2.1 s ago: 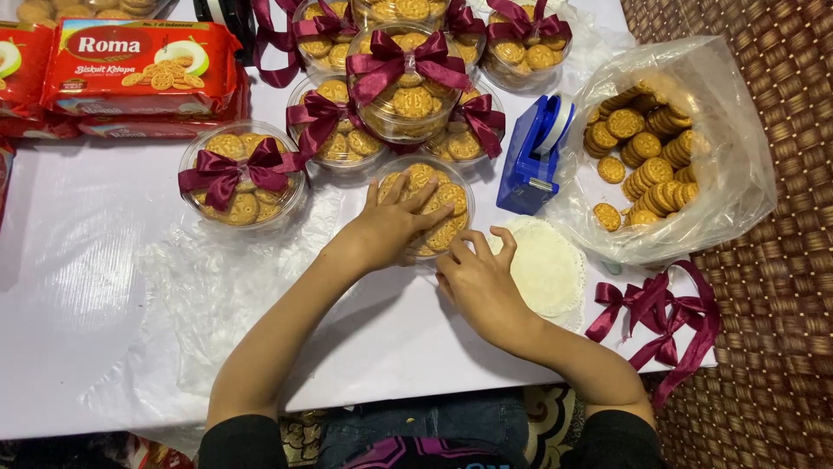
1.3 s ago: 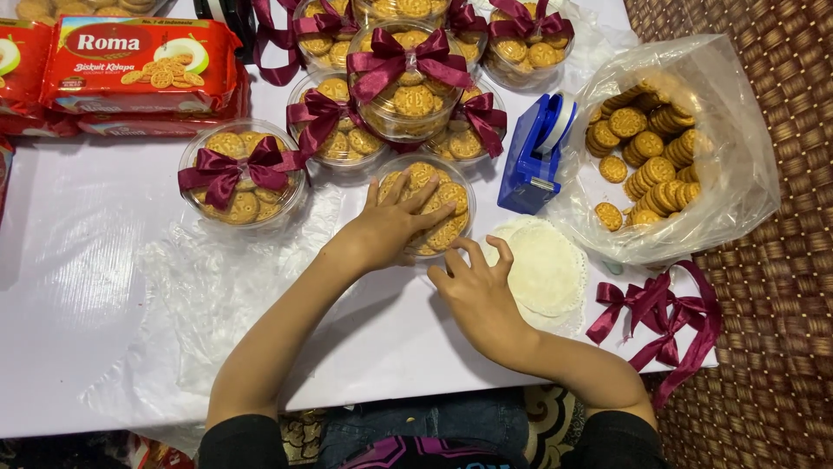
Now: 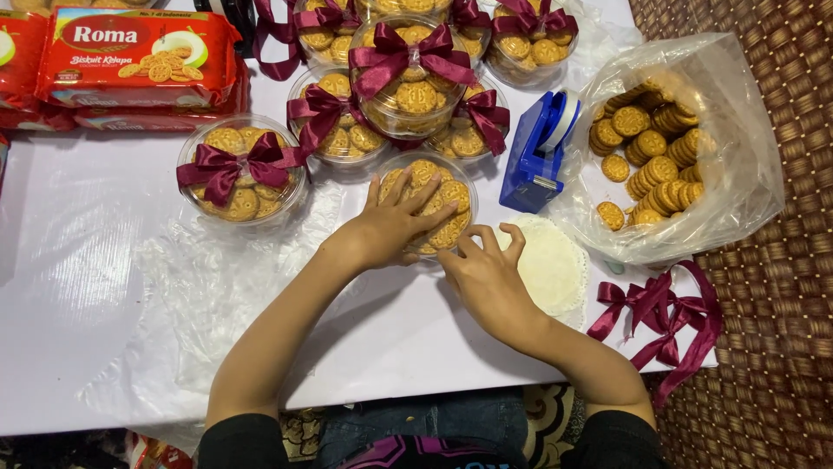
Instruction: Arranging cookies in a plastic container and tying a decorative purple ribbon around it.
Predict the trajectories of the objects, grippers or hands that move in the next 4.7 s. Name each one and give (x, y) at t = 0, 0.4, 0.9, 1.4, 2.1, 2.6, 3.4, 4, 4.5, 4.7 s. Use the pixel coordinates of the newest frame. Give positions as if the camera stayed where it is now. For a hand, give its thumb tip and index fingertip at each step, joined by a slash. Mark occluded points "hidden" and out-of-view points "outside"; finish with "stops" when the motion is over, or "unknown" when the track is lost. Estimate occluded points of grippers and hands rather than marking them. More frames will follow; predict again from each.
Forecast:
left hand: (413, 262)/(450, 210) (413, 262)/(449, 213) (412, 262)/(449, 213) (413, 262)/(449, 213) (416, 264)/(450, 211) (446, 262)/(460, 197) (391, 257)/(441, 224) stops
right hand: (455, 268)/(445, 267) (453, 262)/(447, 260) (452, 258)/(450, 258) (457, 260)/(470, 239) (445, 258)/(452, 230) (555, 161)/(565, 172) (546, 168)/(547, 175) (551, 167)/(550, 172) (548, 175)/(551, 182) (544, 182)/(546, 188)

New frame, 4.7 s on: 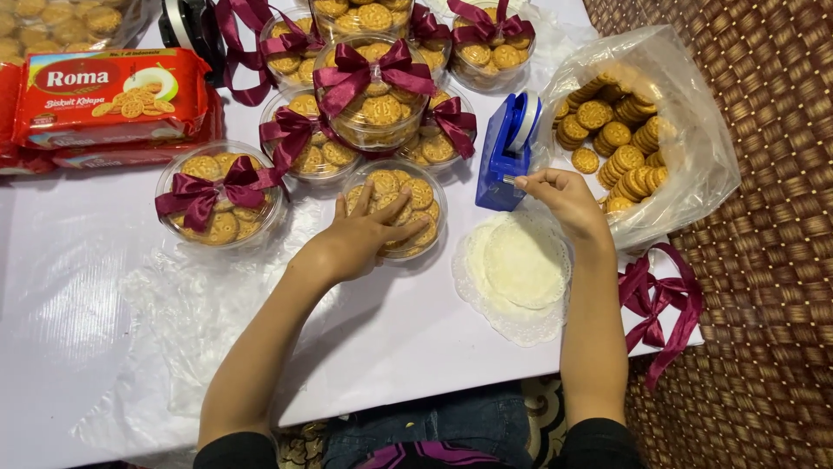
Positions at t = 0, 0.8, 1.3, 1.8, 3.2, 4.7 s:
strip of clear tape: (517, 169) (510, 189) (509, 206) (445, 236) (443, 205) (388, 250)
left hand: (372, 265)/(419, 227) (374, 265)/(419, 227) (373, 266)/(418, 225) (442, 245)/(437, 225) (424, 216)/(416, 212) (360, 255)/(384, 193)
right hand: (514, 180)/(517, 185) (504, 201)/(507, 203) (514, 227)/(512, 219) (452, 241)/(451, 240) (462, 207)/(458, 195) (406, 268)/(409, 264)

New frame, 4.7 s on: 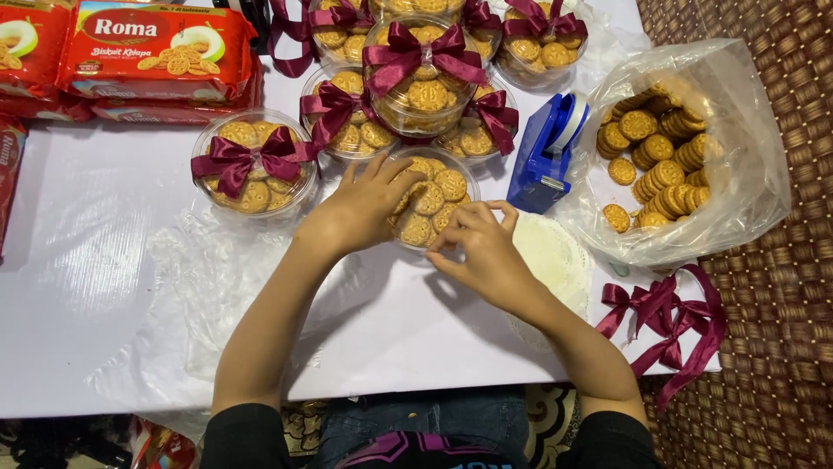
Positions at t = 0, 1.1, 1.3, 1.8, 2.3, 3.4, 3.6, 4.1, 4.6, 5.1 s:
strip of clear tape: (416, 237) (419, 253) (419, 253) (418, 253) (416, 254) (424, 259) (421, 261) (424, 263) (425, 258) (426, 254)
left hand: (387, 239)/(419, 179) (380, 259)/(433, 183) (380, 260)/(433, 184) (387, 265)/(433, 186) (404, 262)/(446, 203) (401, 254)/(443, 206) (400, 255)/(444, 205) (384, 259)/(444, 202) (383, 272)/(443, 203) (404, 262)/(446, 203)

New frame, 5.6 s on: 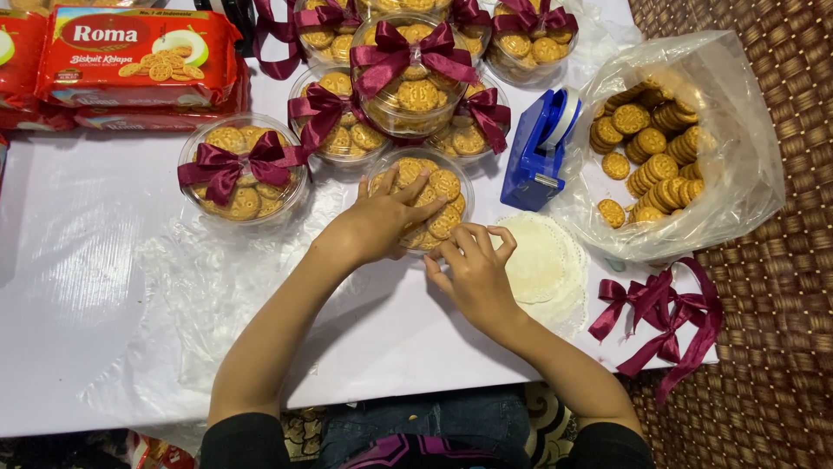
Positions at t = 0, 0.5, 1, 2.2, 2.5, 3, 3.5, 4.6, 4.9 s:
strip of clear tape: hidden hidden hidden (550, 158) (551, 159) (553, 160) (554, 168) (544, 186) (543, 187)
right hand: (431, 257)/(440, 260) (447, 251)/(457, 257) (436, 254)/(454, 228) (552, 160)/(549, 162) (554, 161)/(550, 168) (560, 167)/(557, 176) (562, 175)/(560, 185) (540, 196)/(541, 205) (540, 198)/(541, 206)

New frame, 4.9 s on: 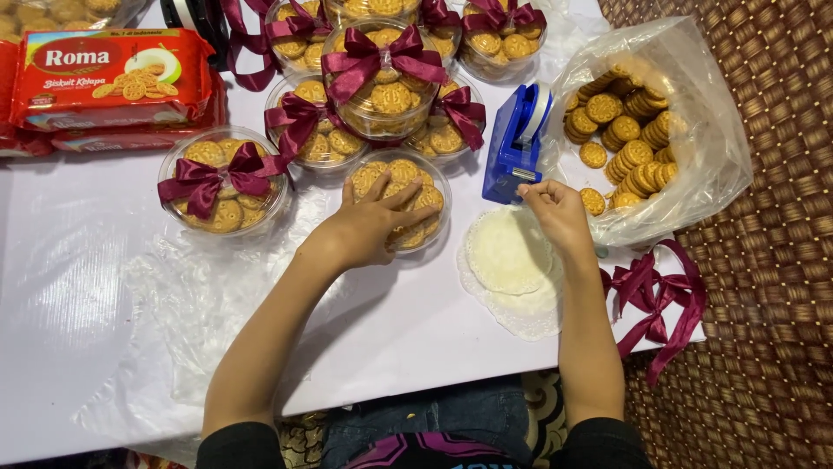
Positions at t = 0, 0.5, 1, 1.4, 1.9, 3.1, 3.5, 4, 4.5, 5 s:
strip of clear tape: (522, 179) (520, 190) (455, 227) (440, 213) (448, 195) (409, 231) (404, 254) stops
left hand: (382, 258)/(429, 213) (398, 260)/(433, 212) (448, 234)/(443, 206) (436, 219)/(426, 211) (434, 205)/(425, 200) (374, 234)/(405, 174) (357, 268)/(408, 187) (366, 275)/(414, 190) stops
right hand: (519, 190)/(521, 197) (521, 206)/(519, 205) (463, 226)/(461, 223) (449, 219)/(446, 217) (462, 207)/(459, 188) (433, 248)/(436, 242) (409, 264)/(418, 261) stops

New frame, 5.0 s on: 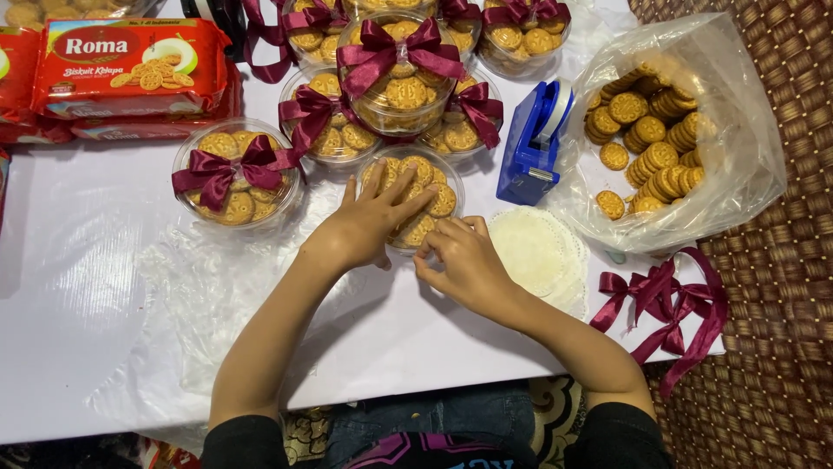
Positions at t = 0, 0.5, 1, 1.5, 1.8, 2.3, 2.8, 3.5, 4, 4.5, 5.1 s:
left hand: (378, 275)/(429, 193) (387, 274)/(433, 197) (401, 261)/(441, 208) (396, 258)/(437, 210) (395, 258)/(438, 210) (394, 257)/(438, 210) (392, 256)/(438, 212) (393, 256)/(436, 213) (405, 258)/(434, 214) (402, 258)/(430, 217) (405, 259)/(437, 212)
right hand: (417, 263)/(428, 262) (420, 262)/(429, 262) (419, 258)/(428, 257) (436, 260)/(443, 255) (430, 275)/(443, 259) (436, 261)/(444, 260) (436, 250)/(446, 250) (450, 240)/(469, 234) (428, 253)/(434, 197) (440, 245)/(434, 202) (460, 241)/(448, 212)

